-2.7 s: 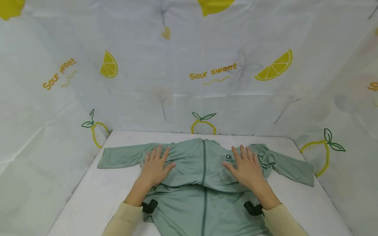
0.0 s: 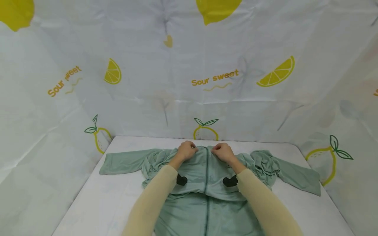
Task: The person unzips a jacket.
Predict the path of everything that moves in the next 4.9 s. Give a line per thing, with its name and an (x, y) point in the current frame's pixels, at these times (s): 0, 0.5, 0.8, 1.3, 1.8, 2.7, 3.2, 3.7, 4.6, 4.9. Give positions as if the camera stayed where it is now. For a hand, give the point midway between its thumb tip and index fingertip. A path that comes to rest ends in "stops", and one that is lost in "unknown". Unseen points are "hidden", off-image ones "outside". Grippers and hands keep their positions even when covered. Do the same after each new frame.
left hand: (201, 149) (205, 144) (206, 144) (209, 145) (211, 146) (204, 139) (205, 145) (201, 140) (201, 146) (206, 157)
right hand: (217, 151) (216, 150) (218, 150) (222, 151) (215, 149) (214, 158) (214, 153) (213, 161) (213, 166) (214, 163)

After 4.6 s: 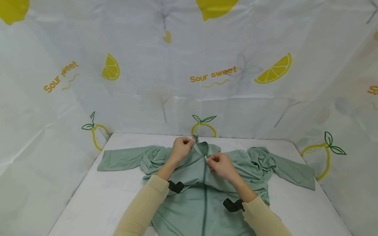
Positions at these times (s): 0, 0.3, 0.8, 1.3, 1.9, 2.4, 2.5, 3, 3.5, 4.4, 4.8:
left hand: (200, 143) (204, 154) (201, 147) (205, 156) (199, 148) (206, 161) (205, 158) (201, 161) (204, 164) (205, 173) (198, 164)
right hand: (211, 163) (212, 159) (212, 164) (213, 161) (212, 169) (211, 166) (211, 169) (211, 173) (212, 177) (212, 178) (213, 184)

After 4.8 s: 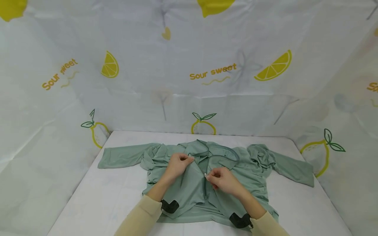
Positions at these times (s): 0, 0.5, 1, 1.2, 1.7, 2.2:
left hand: (197, 161) (204, 171) (198, 163) (197, 164) (205, 172) (203, 169)

